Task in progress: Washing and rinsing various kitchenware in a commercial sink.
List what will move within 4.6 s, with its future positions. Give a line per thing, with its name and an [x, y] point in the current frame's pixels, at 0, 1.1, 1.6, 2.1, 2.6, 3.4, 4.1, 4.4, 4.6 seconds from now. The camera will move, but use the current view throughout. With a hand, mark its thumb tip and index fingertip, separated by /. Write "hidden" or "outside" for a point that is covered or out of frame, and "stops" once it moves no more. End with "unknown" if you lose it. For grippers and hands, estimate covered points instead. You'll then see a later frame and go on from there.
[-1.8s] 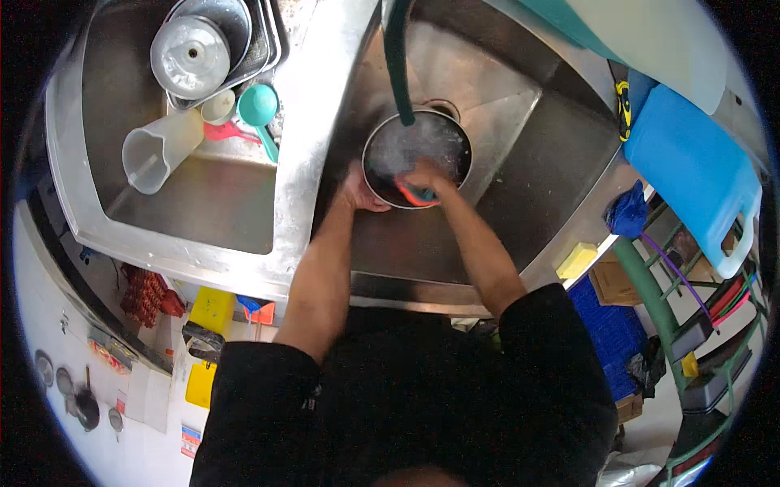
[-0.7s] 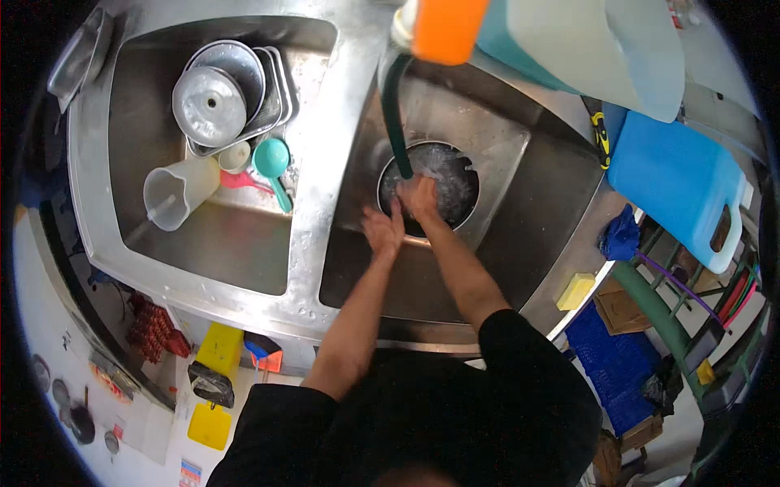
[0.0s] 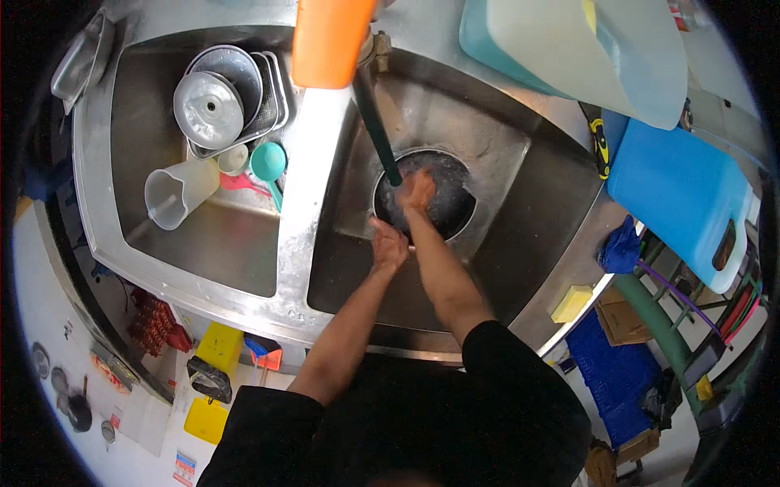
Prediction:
metal pot with dark interior: [424, 198] [435, 223] [466, 260] [414, 177] [416, 176] [423, 176] [431, 170] [433, 180] [433, 185]
red and blue scrub brush: hidden [493, 250] [546, 265] [500, 232] [493, 225] [482, 214] [404, 151] [407, 161] [410, 163]
left hand: [388, 216]/[367, 203] [424, 196]/[426, 203] [410, 211]/[433, 222] [432, 234]/[440, 214] [420, 173]/[417, 176] [387, 189]/[371, 186] [398, 173]/[389, 154] [393, 194]/[381, 180] [404, 186]/[394, 164]
right hand: [406, 182]/[414, 176] [510, 238]/[510, 238] [555, 254]/[540, 260] [512, 224]/[513, 229] [478, 204]/[490, 204] [478, 210]/[488, 210] [386, 164]/[401, 154] [402, 177]/[417, 169] [401, 192]/[411, 176]

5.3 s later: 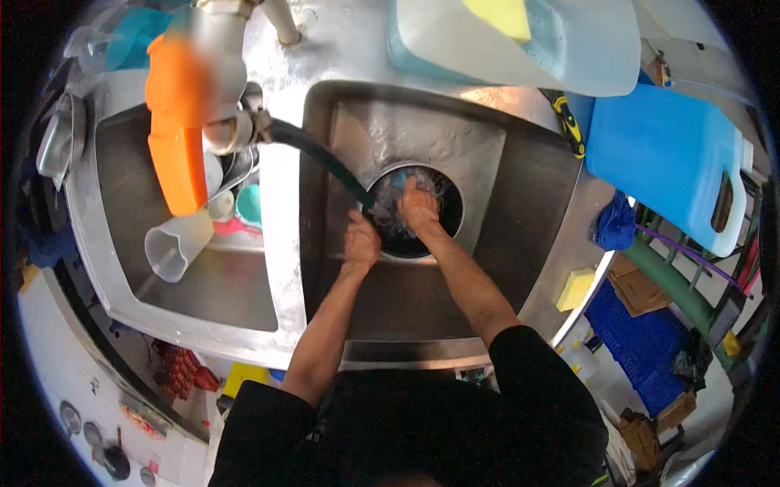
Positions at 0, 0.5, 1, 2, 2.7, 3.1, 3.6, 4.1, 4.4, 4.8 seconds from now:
metal pot with dark interior: [413, 212] [414, 209] [413, 207] [422, 213] [411, 202] [415, 211] [406, 207] [402, 200] [411, 209] [414, 206]
red and blue scrub brush: [403, 181] hidden hidden [397, 240] [381, 230] [409, 245] [407, 239] [406, 237] [443, 251] [477, 265]
left hand: [370, 227]/[352, 208] [376, 219]/[365, 196] [374, 216]/[358, 195] [373, 219]/[400, 219] [362, 211]/[400, 224] [359, 224]/[393, 237] [355, 216]/[390, 224] [351, 216]/[381, 220] [348, 218]/[365, 220] [431, 249]/[428, 238]
right hand: [398, 201]/[407, 190] [392, 194]/[402, 190] [391, 203]/[397, 186] [377, 209]/[386, 213] [375, 216]/[383, 218] [380, 230]/[397, 227] [375, 227]/[384, 217] [378, 224]/[384, 214] [424, 218]/[437, 214] [469, 249]/[486, 250]

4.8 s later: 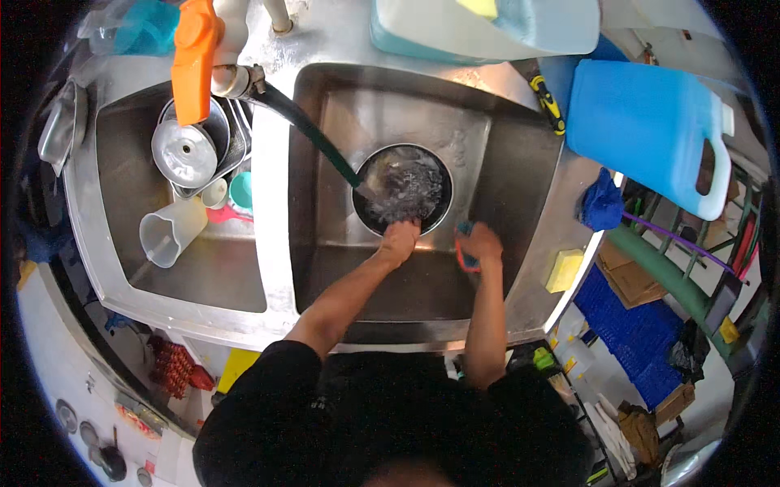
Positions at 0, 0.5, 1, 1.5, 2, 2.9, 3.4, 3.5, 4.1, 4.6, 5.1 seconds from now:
metal pot with dark interior: [402, 191] [427, 245] [400, 272] [412, 263] [412, 249] [473, 199] [418, 231] [416, 234] [429, 255] [422, 245] [402, 240]
red and blue scrub brush: [464, 246] [461, 232] [457, 217] hidden hidden [452, 219] stops
yellow sponge with dark scouring side: [479, 6] [479, 6] [479, 6] [457, 109] [428, 219] [493, 273] [503, 217] [505, 224] [401, 222] [394, 194] [388, 167]
left hand: [419, 233]/[417, 222] [368, 208]/[388, 220] [378, 258]/[386, 254] [415, 264]/[424, 264] [400, 223]/[410, 238] [488, 274]/[471, 259] [425, 314]/[377, 280] [376, 284]/[330, 267] [390, 298]/[366, 258] [385, 294]/[371, 257] [366, 283]/[342, 246]
right hand: [457, 232]/[474, 234] [443, 222]/[454, 225] [478, 194]/[483, 195] [440, 15]/outside [410, 239]/[434, 190] [517, 257]/[495, 249] [478, 245]/[494, 241] [479, 251]/[494, 247] [380, 244]/[376, 233] [365, 234]/[365, 211] [404, 213]/[397, 204]

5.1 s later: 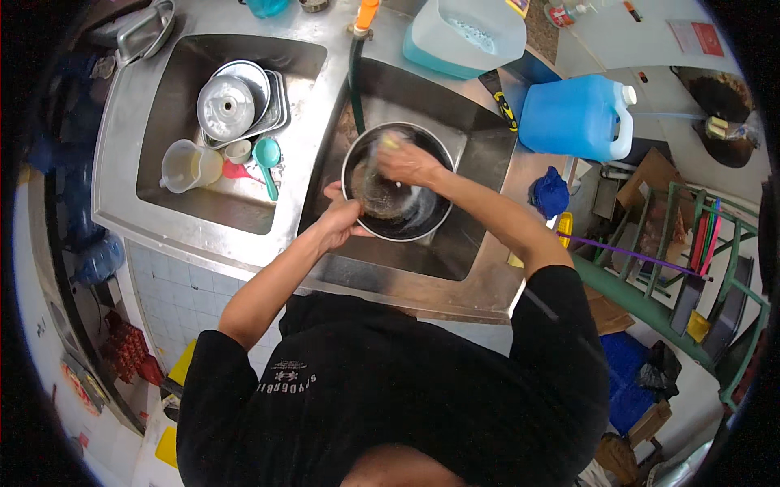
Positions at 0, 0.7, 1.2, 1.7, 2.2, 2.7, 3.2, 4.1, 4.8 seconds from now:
metal pot with dark interior: [397, 181] [396, 201] [385, 163] [384, 164] [382, 139] [384, 145] [413, 184] [415, 157] [392, 149]
yellow sponge with dark scouring side: [390, 144] [439, 190] [464, 32] stops
left hand: [365, 209]/[350, 185] [362, 204]/[373, 215] [366, 190]/[359, 184] [367, 159]/[384, 160] [350, 197]/[350, 195] [349, 212]/[351, 209] [372, 122]/[358, 120] [371, 117]/[360, 105] [388, 139]/[380, 133]
right hand: [399, 172]/[394, 167] [459, 190]/[443, 181] [483, 61]/[484, 73] [371, 173]/[375, 172] [364, 188]/[360, 175] [371, 188]/[373, 185] [455, 181]/[440, 188] [454, 157]/[440, 153] [402, 197]/[403, 196]

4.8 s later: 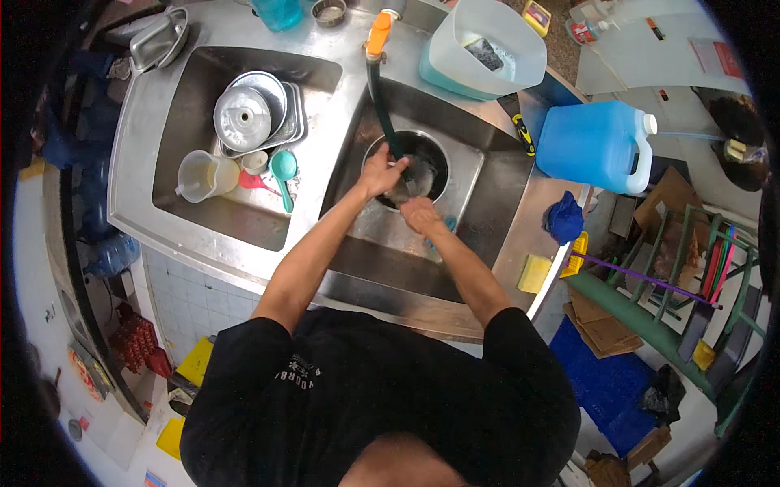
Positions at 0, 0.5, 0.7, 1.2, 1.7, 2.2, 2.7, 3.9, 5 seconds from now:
metal pot with dark interior: [407, 170] [413, 229] [465, 245] [470, 271] [471, 437] [486, 449] [511, 470] [508, 472] hidden
left hand: [403, 161]/[395, 154] [338, 189]/[334, 177] [288, 234]/[292, 225] [245, 304]/[248, 294] [339, 325]/[334, 319] [428, 343]/[421, 342] [511, 359]/[505, 360] [452, 425]/[450, 417] [298, 384]/[296, 381]
right hand: [416, 217]/[417, 216] [425, 223]/[426, 217] [523, 236]/[500, 221] [505, 276]/[473, 247] [480, 424]/[468, 412] [482, 439]/[482, 439] [508, 462]/[507, 463] [497, 411]/[501, 408] [292, 231]/[289, 216]

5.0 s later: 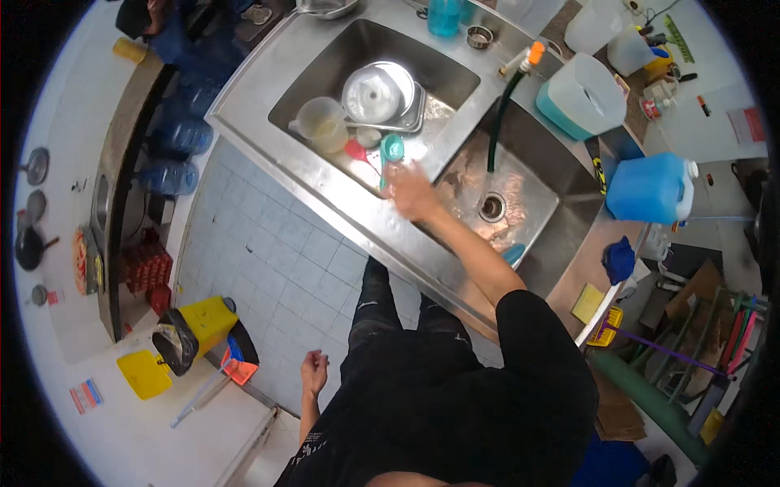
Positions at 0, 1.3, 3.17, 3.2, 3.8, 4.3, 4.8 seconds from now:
yellow sponge with dark scouring side: hidden hidden [516, 206] [513, 199] [513, 201] [554, 246] [491, 217]
aluminium lid with knob: [370, 95] [354, 76] [514, 217] [515, 219] [526, 218] [514, 232] [504, 224]
round perforated metal steamer plate: [392, 85] [382, 95] [505, 185] stops
left hand: [323, 355]/[320, 352] [343, 93]/[338, 95] [504, 224]/[507, 218] [503, 224]/[506, 218] [503, 191]/[510, 208] [490, 191]/[483, 206] [483, 191]/[483, 198]
right hand: [400, 188]/[400, 177] [406, 99]/[412, 102] [539, 226]/[545, 215] [530, 215]/[534, 206] [518, 199]/[520, 204] [545, 236]/[538, 238] [490, 224]/[496, 223]

